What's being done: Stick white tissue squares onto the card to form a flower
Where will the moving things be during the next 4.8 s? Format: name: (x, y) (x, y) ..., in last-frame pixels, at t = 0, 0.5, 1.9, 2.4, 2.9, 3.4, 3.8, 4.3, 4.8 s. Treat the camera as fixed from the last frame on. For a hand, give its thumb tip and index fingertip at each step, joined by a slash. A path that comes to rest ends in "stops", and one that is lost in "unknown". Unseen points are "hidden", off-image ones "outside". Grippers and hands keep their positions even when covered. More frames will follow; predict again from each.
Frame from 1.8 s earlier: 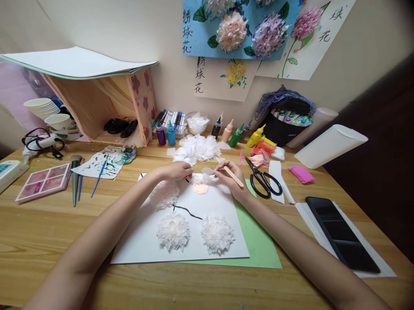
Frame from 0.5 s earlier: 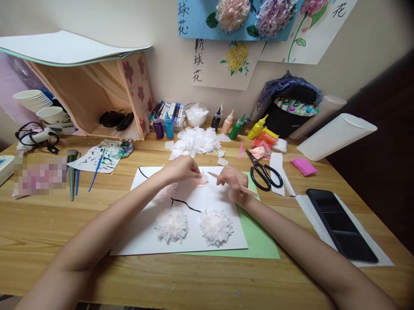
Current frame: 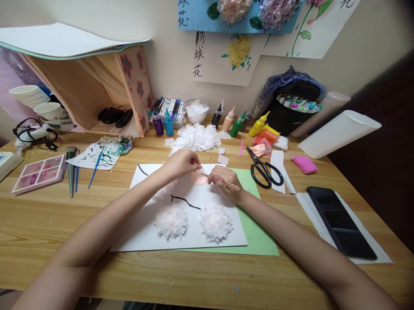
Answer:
white card with tissue flowers: (181, 203) (181, 203) (181, 203) (181, 203) (181, 204) (175, 196) (169, 179) (165, 176) (165, 176)
wooden-handled craft tool: (223, 181) (222, 173) (210, 157) (245, 166) (233, 170) (237, 169) (230, 170) (216, 159) (216, 163)
white tissue square: hidden hidden hidden (223, 160) (223, 160) (223, 160) (211, 162) (197, 158) (197, 160)
left hand: (200, 166)/(198, 167) (189, 165)/(189, 167) (188, 165)/(189, 168) (183, 158)/(188, 162) (136, 200)/(113, 193) (132, 183)/(126, 188) (130, 150)/(122, 143) (195, 157)/(195, 159) (197, 161)/(196, 165)
right hand: (215, 175)/(210, 187) (214, 164)/(210, 180) (200, 143)/(202, 164) (231, 158)/(228, 162) (227, 165)/(226, 166) (227, 163)/(229, 162) (214, 166)/(217, 164) (201, 159)/(205, 155) (200, 161)/(204, 159)

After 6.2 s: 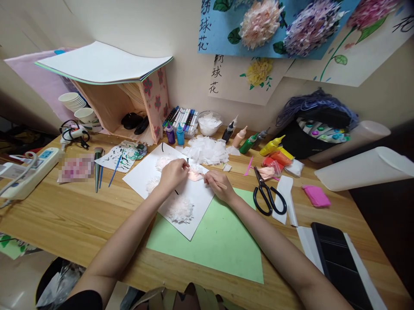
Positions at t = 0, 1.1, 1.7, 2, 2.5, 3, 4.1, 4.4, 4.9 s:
wooden-handled craft tool: (212, 181) (214, 172) (216, 170) (214, 177) (214, 175) (213, 175) (227, 174) (219, 172) (232, 179)
white tissue square: hidden hidden hidden hidden hidden hidden hidden (214, 160) (214, 170)
right hand: (208, 175)/(206, 186) (208, 163)/(206, 180) (217, 158)/(211, 175) (211, 167)/(209, 184) (208, 166)/(207, 183) (208, 165)/(206, 182) (217, 162)/(219, 164) (215, 163)/(214, 165) (218, 170)/(224, 170)

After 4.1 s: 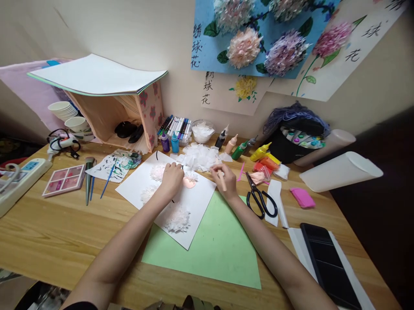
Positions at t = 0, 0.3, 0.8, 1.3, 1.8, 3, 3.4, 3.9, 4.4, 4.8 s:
wooden-handled craft tool: (222, 180) (214, 179) (227, 185) (215, 189) (216, 191) (211, 178) (211, 182) stops
white tissue square: hidden (208, 167) (209, 177) (199, 185) (198, 183) (195, 179) stops
left hand: (176, 174)/(178, 179) (176, 174)/(178, 179) (181, 172)/(183, 175) (196, 184)/(194, 186) (193, 183)/(191, 184) (175, 179)/(178, 181) stops
right hand: (212, 169)/(213, 171) (209, 170)/(209, 172) (213, 176)/(219, 177) (203, 184)/(206, 183) (213, 183)/(206, 191) (207, 169)/(204, 183) (208, 172)/(206, 187) stops

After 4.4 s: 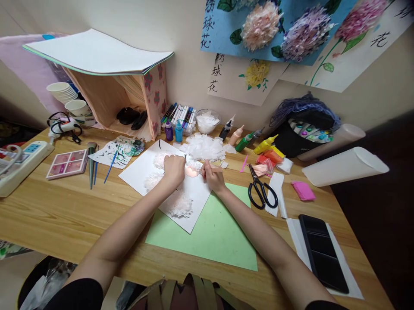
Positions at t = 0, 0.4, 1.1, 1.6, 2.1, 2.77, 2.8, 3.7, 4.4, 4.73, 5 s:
wooden-handled craft tool: (211, 171) (212, 172) (210, 169) (212, 171) (209, 168) (212, 170) (212, 170) (215, 167) (224, 164) (221, 166) (224, 168)
left hand: (178, 168)/(181, 168) (179, 167)/(181, 168) (179, 167)/(181, 168) (179, 168)/(181, 169) (179, 168)/(181, 168) (179, 167)/(181, 168) (179, 167)/(181, 168) (178, 168)/(180, 169) (178, 165)/(178, 164) (144, 148)/(144, 151) (147, 153)/(145, 154)
right hand: (207, 161)/(205, 176) (209, 162)/(206, 178) (205, 164)/(204, 177) (208, 162)/(206, 176) (203, 161)/(203, 175) (207, 160)/(205, 176) (207, 160)/(205, 176) (214, 157)/(209, 173) (223, 155)/(216, 167) (219, 156)/(212, 168) (214, 157)/(212, 163)

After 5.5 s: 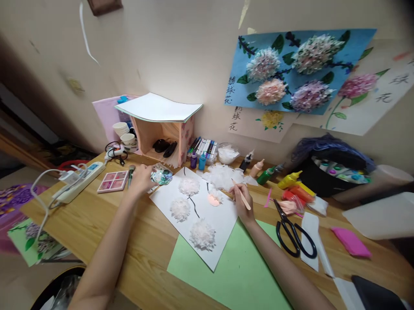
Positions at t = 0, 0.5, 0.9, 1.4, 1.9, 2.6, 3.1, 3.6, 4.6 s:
wooden-handled craft tool: (243, 198) (244, 199) (242, 200) (240, 198) (229, 190) (235, 188) (236, 206) (239, 211) (227, 205)
white tissue square: hidden hidden hidden hidden (218, 182) (221, 184) (216, 195) (217, 192) (213, 194)
left hand: (156, 183)/(153, 172) (167, 181)/(159, 167) (165, 176)/(164, 170) (169, 187)/(168, 186) (166, 190)/(165, 190) (166, 190)/(165, 191) (211, 197)/(210, 193) (211, 195)/(212, 196) (206, 192)/(208, 194)
right hand: (236, 187)/(233, 191) (235, 188)/(231, 192) (235, 188)/(231, 192) (233, 188)/(227, 190) (224, 182)/(221, 182) (226, 181)/(226, 181) (224, 195)/(228, 195) (233, 198)/(220, 201) (223, 196)/(218, 207)

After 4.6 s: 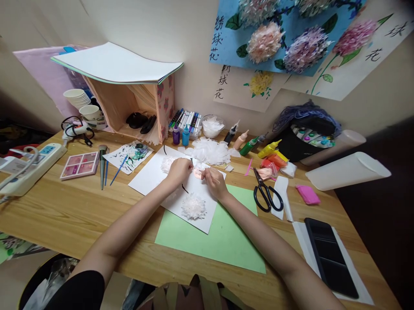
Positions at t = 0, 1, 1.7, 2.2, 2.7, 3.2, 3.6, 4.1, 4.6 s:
wooden-handled craft tool: (211, 178) (207, 178) (209, 165) (215, 162) (226, 163) (213, 166) (229, 178) (223, 181) (225, 187)
white tissue square: hidden hidden hidden hidden hidden (205, 158) (208, 170) (207, 174) (203, 174)
left hand: (189, 168)/(192, 169) (188, 170)/(191, 173) (188, 170)/(190, 173) (188, 169)/(190, 173) (187, 169)/(190, 173) (187, 169)/(190, 173) (203, 172)/(200, 168) (204, 175)/(202, 174) (200, 175)/(200, 175)
right hand: (207, 170)/(202, 181) (203, 173)/(201, 185) (208, 157)/(202, 173) (209, 154)/(204, 169) (220, 152)/(212, 167) (209, 158)/(207, 158) (215, 171)/(220, 172) (210, 175)/(213, 176) (223, 178)/(211, 188)

